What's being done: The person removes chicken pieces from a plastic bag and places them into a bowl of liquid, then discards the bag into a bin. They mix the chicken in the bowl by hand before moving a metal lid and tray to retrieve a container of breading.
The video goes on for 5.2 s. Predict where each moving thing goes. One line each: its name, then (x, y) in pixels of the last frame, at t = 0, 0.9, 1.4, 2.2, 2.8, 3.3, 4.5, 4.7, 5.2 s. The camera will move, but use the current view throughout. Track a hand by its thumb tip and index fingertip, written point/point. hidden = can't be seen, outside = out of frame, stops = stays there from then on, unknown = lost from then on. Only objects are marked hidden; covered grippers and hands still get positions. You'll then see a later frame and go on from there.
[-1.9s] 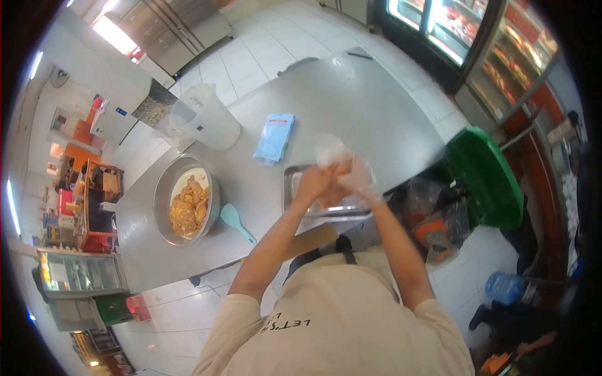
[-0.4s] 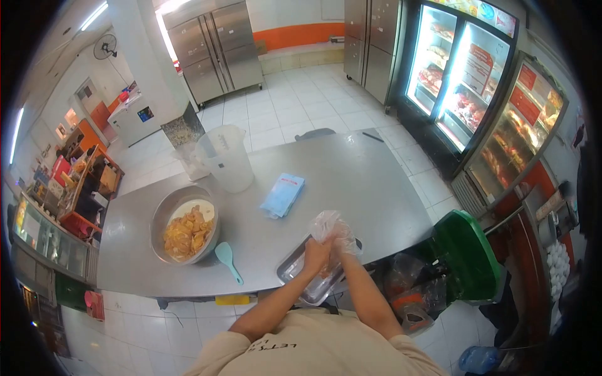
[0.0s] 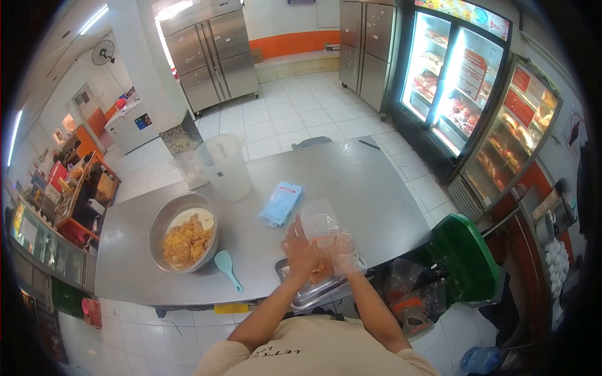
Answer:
clear plastic bag: (321, 243) (329, 257) (325, 261) (316, 259) (313, 258) (310, 266) (300, 256) (297, 254) (281, 250)
rectangular metal tray: (315, 278) (315, 278) (315, 278) (315, 278) (315, 278) (314, 271) (300, 258) (300, 258) (289, 256)
left hand: (319, 240)/(296, 218) (329, 259)/(306, 241) (315, 277)/(300, 260) (299, 268)/(281, 254) (276, 257)/(271, 258) (290, 279)/(293, 283) (298, 270)/(289, 253) (292, 261)/(289, 250) (272, 264)/(270, 254)
right hand: (331, 241)/(335, 238) (343, 238)/(355, 226) (340, 242)/(356, 229) (319, 258)/(313, 253) (331, 261)/(319, 256) (317, 275)/(310, 261) (309, 252)/(309, 249) (304, 254)/(303, 248) (309, 242)/(313, 232)

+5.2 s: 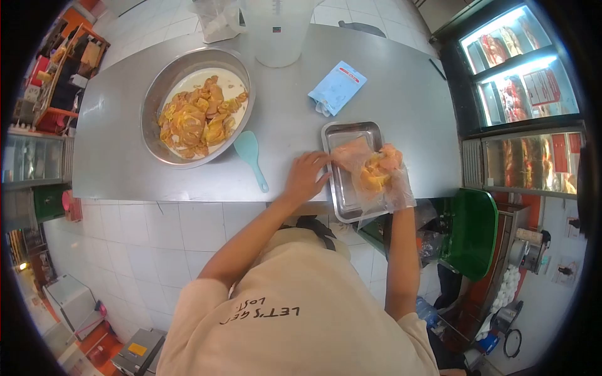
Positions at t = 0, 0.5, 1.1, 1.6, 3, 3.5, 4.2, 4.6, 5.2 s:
clear plastic bag: (360, 167) (322, 175) (322, 175) (322, 175) (357, 148) (354, 148) (352, 157) (356, 162) (357, 174)
rectangular metal tray: (357, 171) (337, 178) (337, 178) (337, 178) (355, 153) (353, 150) (350, 155) (350, 155) (357, 166)
handful of raw chicken: (380, 168) (336, 136) (183, 92) hidden hidden hidden hidden hidden hidden
left hand: (329, 174)/(331, 161) (207, 253)/(206, 251) (223, 273)/(224, 270) (211, 266)/(213, 265) (207, 255)/(208, 254) (222, 252)/(224, 249) (298, 167)/(295, 167) (316, 145)/(309, 145) (336, 150)/(323, 150)
right hand: (383, 162)/(386, 148) (346, 121)/(351, 101) (176, 72)/(186, 79) (256, 93)/(249, 81) (335, 144)/(353, 126) (334, 149)/(346, 134) (333, 157)/(341, 143) (335, 163)/(341, 150) (361, 193)/(361, 184)

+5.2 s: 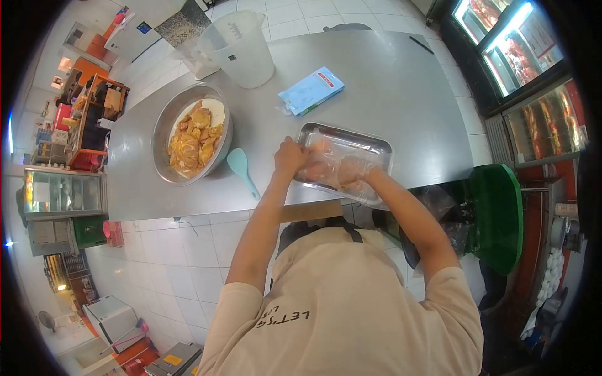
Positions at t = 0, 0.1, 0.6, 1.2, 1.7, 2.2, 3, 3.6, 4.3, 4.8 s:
clear plastic bag: (334, 169) (336, 169) (342, 166) (339, 167) (342, 168) (346, 172) (343, 166) (333, 165) stops
handful of raw chicken: hidden hidden hidden hidden (354, 178) (362, 179) (361, 163) (359, 149) hidden hidden
left hand: (311, 150)/(302, 153) (312, 154)/(303, 155) (312, 155)/(309, 154) (312, 153)/(310, 154) (326, 146)/(315, 150) (329, 141)/(321, 144) (325, 139)/(322, 145) (263, 181)/(266, 184) (224, 266)/(229, 271) (218, 222)/(224, 227)
right hand: (342, 188)/(344, 179) (345, 188)/(347, 179) (342, 168)/(338, 164) (340, 174)/(334, 163) (342, 180)/(335, 164) (351, 181)/(342, 166) (356, 162)/(358, 151) (353, 146)/(365, 134) (337, 151)/(343, 139) (343, 167)/(349, 158)

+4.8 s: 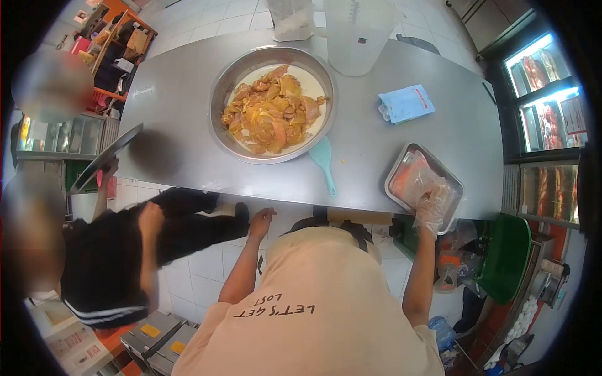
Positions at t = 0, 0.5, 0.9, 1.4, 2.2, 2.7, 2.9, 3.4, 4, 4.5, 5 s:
clear plastic bag: (416, 180) (416, 180) (416, 180) (416, 180) (422, 183) (487, 235) (491, 262) (466, 253) (456, 248) stops
small handful of raw chicken: (429, 195) (439, 193) (380, 125) hidden hidden hidden hidden hidden hidden hidden hidden
left hand: (271, 209)/(274, 215) (261, 241)/(263, 247) (264, 241)/(267, 246) (263, 254)/(266, 258) (260, 218)/(263, 222) (186, 233)/(189, 233) (187, 216)/(188, 217) (298, 247)/(298, 247) (358, 248)/(357, 251) (304, 291)/(302, 291) (226, 282)/(231, 282)
right hand: (429, 191)/(436, 184) (449, 193)/(443, 190) (381, 122)/(391, 113) (404, 176)/(413, 170) (421, 187)/(425, 185) (498, 246)/(498, 247) (497, 265)/(497, 265) (461, 265)/(470, 267) (508, 240)/(492, 185) (359, 260)/(277, 201) (273, 158)/(271, 142)

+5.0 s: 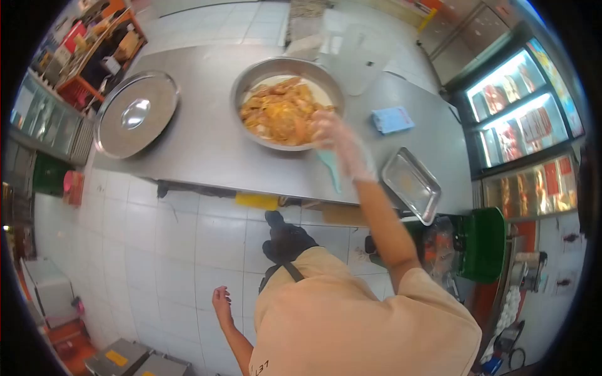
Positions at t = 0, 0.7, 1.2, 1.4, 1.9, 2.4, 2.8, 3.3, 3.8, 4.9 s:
left hand: (223, 289)/(227, 290) (217, 290)/(222, 291) (211, 256)/(214, 258) (212, 263)/(214, 265) (205, 261)/(208, 263) (218, 278)/(220, 280) (199, 246)/(202, 248) (205, 263)/(207, 263) (212, 274)/(210, 271) (187, 259)/(190, 261)
right hand: (327, 125)/(318, 118) (279, 90)/(286, 93) (273, 134)/(291, 122) (284, 116)/(290, 110) (266, 95)/(281, 93) (259, 97)/(270, 98) (272, 142)/(283, 131) (277, 128)/(281, 114) (284, 103)/(292, 104) (284, 100)/(290, 96)

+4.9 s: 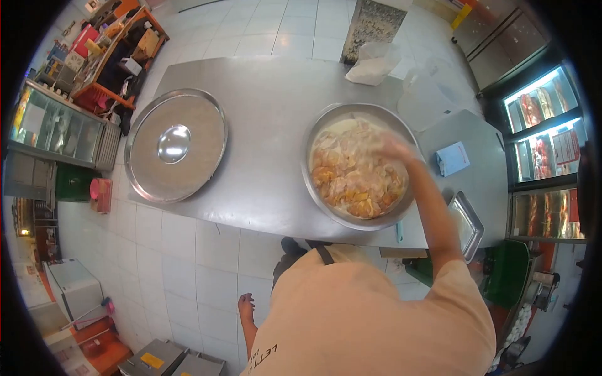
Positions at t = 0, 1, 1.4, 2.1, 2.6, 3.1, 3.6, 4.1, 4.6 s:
left hand: (249, 295)/(251, 295) (255, 288)/(257, 289) (259, 307)/(260, 307) (261, 299)/(262, 298) (253, 278)/(255, 279) (343, 225)/(340, 224) (320, 197)/(313, 203) stops
right hand: (366, 156)/(367, 145) (357, 168)/(356, 153) (347, 173)/(354, 160) (379, 203)/(364, 196) (371, 187)/(361, 168) (362, 154)/(362, 157) (378, 156)/(377, 143) (339, 173)/(347, 166) (367, 176)/(367, 175)

